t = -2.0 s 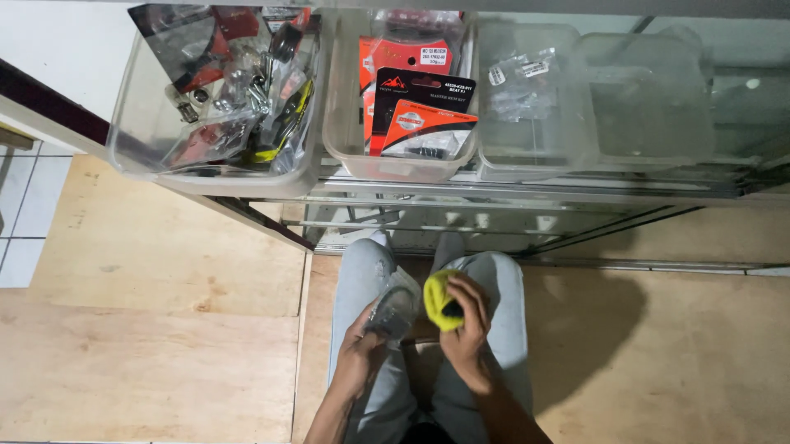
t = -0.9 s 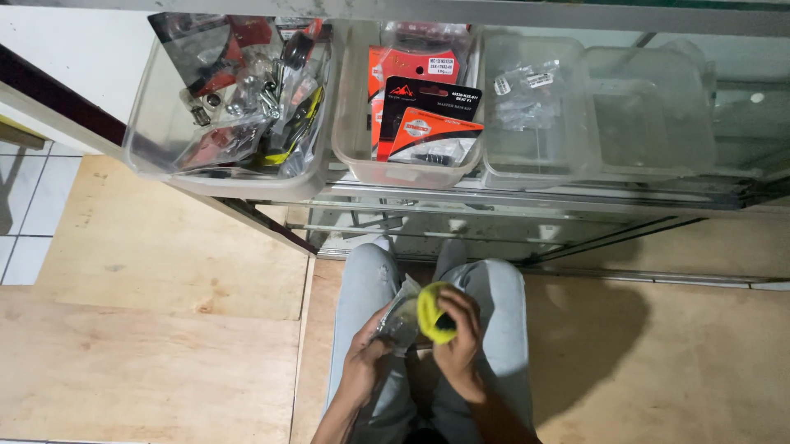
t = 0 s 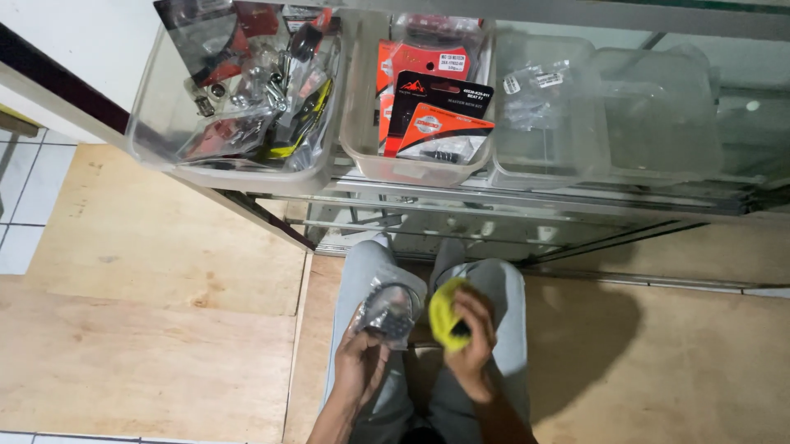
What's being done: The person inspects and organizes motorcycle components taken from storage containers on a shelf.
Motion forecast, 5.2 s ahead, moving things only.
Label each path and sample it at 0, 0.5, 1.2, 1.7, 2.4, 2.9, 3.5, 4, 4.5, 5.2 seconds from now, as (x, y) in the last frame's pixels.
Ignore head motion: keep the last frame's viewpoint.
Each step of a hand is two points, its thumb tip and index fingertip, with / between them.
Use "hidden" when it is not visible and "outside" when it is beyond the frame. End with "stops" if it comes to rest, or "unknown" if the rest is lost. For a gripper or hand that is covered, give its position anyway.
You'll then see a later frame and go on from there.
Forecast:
yellow cleaning cloth with black part: (449, 314) (453, 302) (451, 307) (448, 305) (440, 321) (428, 328) (401, 341) (398, 343) (443, 310) (449, 293)
clear plastic bag with black rubber ring and parts: (390, 308) (393, 312) (396, 317) (394, 321) (392, 317) (385, 319) (402, 300) (385, 305) (381, 312) (396, 326)
left hand: (375, 342)/(376, 301) (376, 342)/(380, 306) (377, 343)/(383, 304) (375, 351)/(385, 307) (374, 348)/(392, 307) (363, 352)/(385, 316) (393, 347)/(393, 302) (383, 343)/(382, 297) (376, 341)/(380, 306) (390, 354)/(388, 323)
right hand: (454, 308)/(461, 293) (454, 307)/(457, 288) (451, 306)/(458, 290) (444, 309)/(447, 292) (449, 322)/(443, 299) (436, 324)/(433, 305) (400, 351)/(401, 334) (411, 343)/(403, 327) (454, 308)/(459, 290) (454, 306)/(455, 282)

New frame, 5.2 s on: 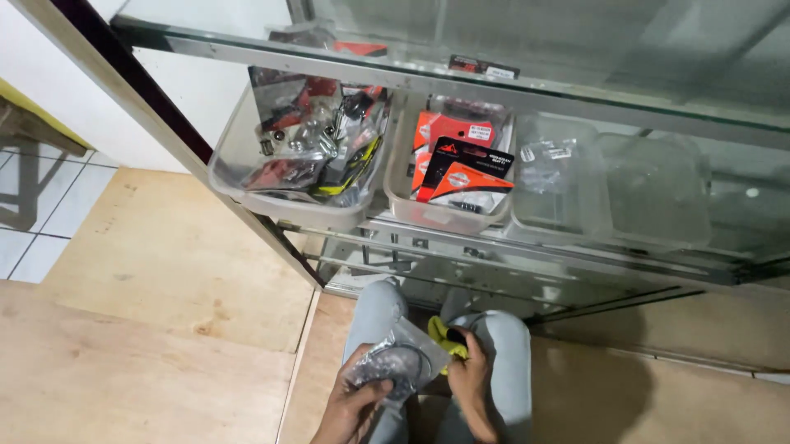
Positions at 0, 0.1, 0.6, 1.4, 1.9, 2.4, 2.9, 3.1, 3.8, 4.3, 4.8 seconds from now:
yellow cleaning cloth with black part: (447, 339) (444, 338) (443, 343) (438, 342) (435, 339) (436, 339) (440, 332) (440, 338) (443, 335) (447, 334) (419, 355)
clear plastic bag with black rubber ring and parts: (397, 363) (403, 378) (375, 314) (390, 156) hidden hidden hidden hidden hidden hidden hidden
red blister pack of round red caps and bolts: (283, 174) (283, 174) (283, 174) (283, 174) (283, 174) (283, 174) (266, 171) (259, 170) (232, 165) (378, 334) (397, 316)
left hand: (390, 390)/(390, 360) (392, 396)/(392, 374) (378, 344)/(369, 300) (400, 179)/(366, 160) (431, 112)/(416, 87) (420, 93)/(403, 78) (332, 152)/(318, 143) (319, 180)/(311, 172) (212, 171)/(215, 178) (366, 356)/(366, 305) (390, 331)/(385, 296)
right hand: (452, 353)/(454, 329) (448, 355)/(450, 328) (447, 349)/(450, 327) (439, 345)/(442, 326) (438, 349)/(437, 326) (441, 344)/(440, 324) (442, 340)/(448, 318) (441, 341)/(443, 319) (442, 344)/(442, 323) (448, 344)/(453, 327) (408, 373)/(407, 360)

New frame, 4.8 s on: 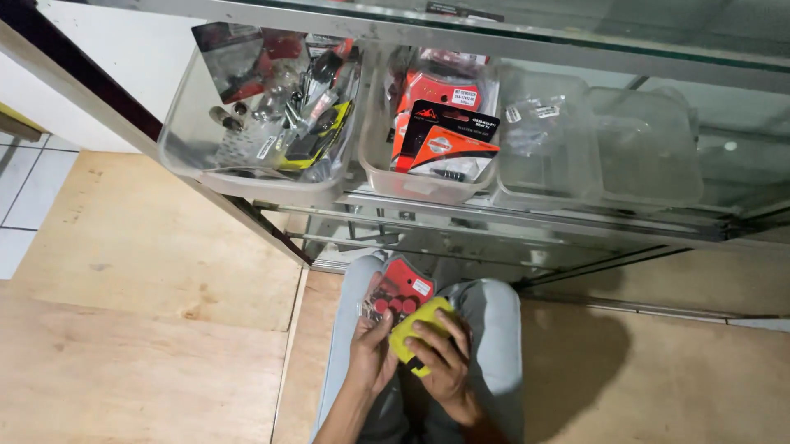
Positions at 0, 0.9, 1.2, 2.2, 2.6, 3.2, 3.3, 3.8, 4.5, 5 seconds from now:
yellow cleaning cloth with black part: (420, 333) (446, 316) (398, 348) (408, 342) (447, 313) (441, 314) (413, 334) (429, 326) (409, 344) (443, 330)
red blister pack of round red caps and bolts: (396, 294) (386, 310) (385, 299) (380, 303) (383, 307) (378, 306) (386, 307) (396, 316) (391, 316) (392, 308)
left hand: (390, 311)/(383, 273) (371, 330)/(379, 310) (372, 325)/(376, 304) (366, 323)/(374, 306) (367, 326)/(374, 303) (364, 329)/(365, 296) (378, 332)/(382, 298) (387, 341)/(393, 309) (400, 343)/(409, 315) (378, 334)/(389, 306)
right hand: (409, 352)/(408, 339) (439, 321)/(447, 310) (394, 366)/(389, 359) (401, 360)/(409, 350) (441, 322)/(446, 312) (442, 317)/(448, 305) (411, 340)/(416, 330) (422, 332)/(433, 320) (400, 358)/(411, 342) (449, 337)/(464, 315)

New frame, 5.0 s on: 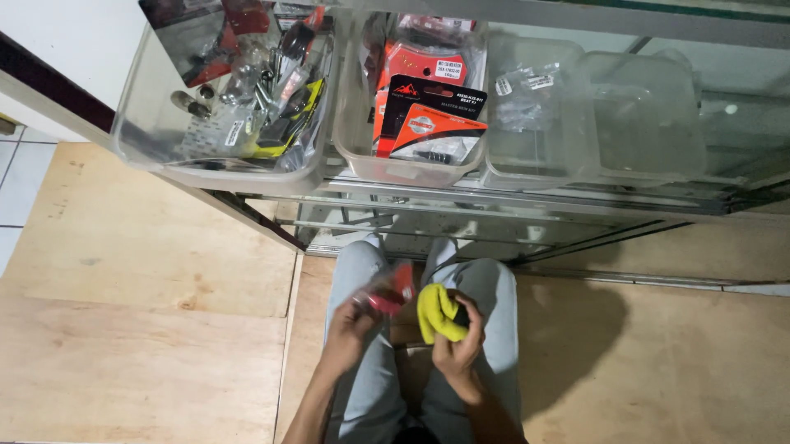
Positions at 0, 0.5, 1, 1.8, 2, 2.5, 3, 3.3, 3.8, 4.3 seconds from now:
yellow cleaning cloth with black part: (439, 313) (438, 310) (449, 291) (392, 326) (433, 294) (428, 305) (412, 317) (440, 299) stops
red blister pack of round red caps and bolts: (385, 294) (369, 286) (379, 291) (386, 279) (386, 291) (389, 292) (392, 284) (390, 295) (393, 307) (396, 317)
left hand: (373, 319)/(383, 291) (355, 307)/(357, 278) (362, 306)/(365, 288) (370, 302)/(373, 289) (371, 305)/(374, 287) (376, 311)/(383, 290) (378, 311)/(378, 304) (377, 315)/(383, 293) (388, 329)/(397, 298) (384, 345)/(399, 310)
right hand: (445, 320)/(461, 297) (439, 314)/(450, 296) (456, 299)/(454, 281) (399, 339)/(397, 331) (431, 300)/(431, 292) (417, 311)/(421, 306) (408, 331)/(409, 320) (436, 303)/(443, 292) (447, 301)/(444, 287) (448, 303)/(447, 290)

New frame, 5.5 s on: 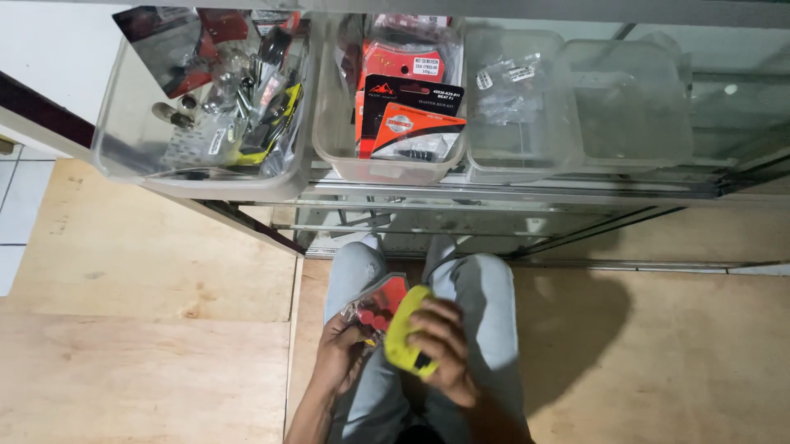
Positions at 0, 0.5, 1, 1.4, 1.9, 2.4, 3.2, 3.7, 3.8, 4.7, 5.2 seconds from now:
yellow cleaning cloth with black part: (409, 332) (416, 325) (422, 320) (442, 298) (422, 309) (414, 313) (398, 332) (404, 331) (420, 316) (418, 328) (410, 316)
red blister pack of round red caps and bolts: (377, 308) (376, 294) (374, 291) (379, 300) (371, 300) (368, 324) (383, 311) (393, 302) (386, 331) (371, 291) (372, 287)
left hand: (366, 333)/(376, 305) (364, 312)/(368, 291) (357, 312)/(356, 294) (357, 320)/(358, 302) (350, 318)/(354, 298) (348, 338)/(361, 312) (389, 341)/(399, 317) (380, 347)/(398, 319) (379, 348)/(395, 323) (341, 303)/(358, 279) (348, 303)/(368, 284)
right hand: (402, 344)/(413, 332) (416, 336)/(422, 321) (418, 331)/(427, 316) (436, 308)/(442, 299) (419, 314)/(425, 308) (411, 318)/(414, 311) (397, 345)/(398, 333) (400, 343)/(404, 332) (420, 321)/(424, 309) (418, 338)/(420, 321) (417, 322)/(413, 301)

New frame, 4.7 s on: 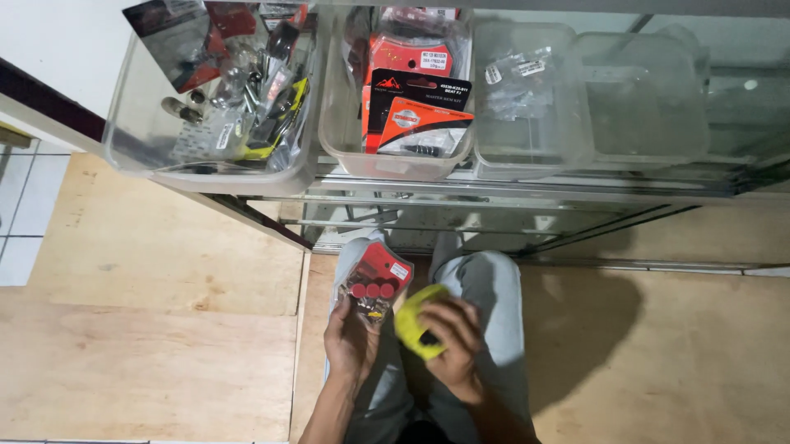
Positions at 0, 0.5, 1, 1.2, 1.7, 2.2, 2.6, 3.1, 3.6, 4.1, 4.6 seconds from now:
yellow cleaning cloth with black part: (421, 322) (413, 310) (400, 315) (385, 340) (438, 298) (442, 300) (439, 294) (444, 297) (449, 339) (402, 364) (396, 344)
red blister pack of round red caps and bolts: (374, 284) (375, 280) (394, 274) (381, 280) (376, 292) (382, 297) (386, 301) (389, 299) (398, 297) (387, 310) (382, 294)
left hand: (344, 295)/(361, 273) (350, 296)/(371, 277) (367, 305)/(389, 291) (349, 296)/(373, 280) (339, 297)/(362, 281) (346, 297)/(368, 283) (354, 299)/(376, 286) (364, 302)/(382, 293) (369, 299)/(387, 294) (346, 294)/(369, 258) (325, 300)/(359, 261)
right hand: (420, 331)/(423, 314) (420, 315)/(416, 295) (408, 319)/(402, 301) (402, 351)/(381, 333) (438, 303)/(437, 294) (444, 308)/(439, 298) (440, 299)/(439, 289) (453, 302)/(447, 287) (463, 335)/(456, 329) (403, 356)/(402, 344) (407, 362)/(386, 348)

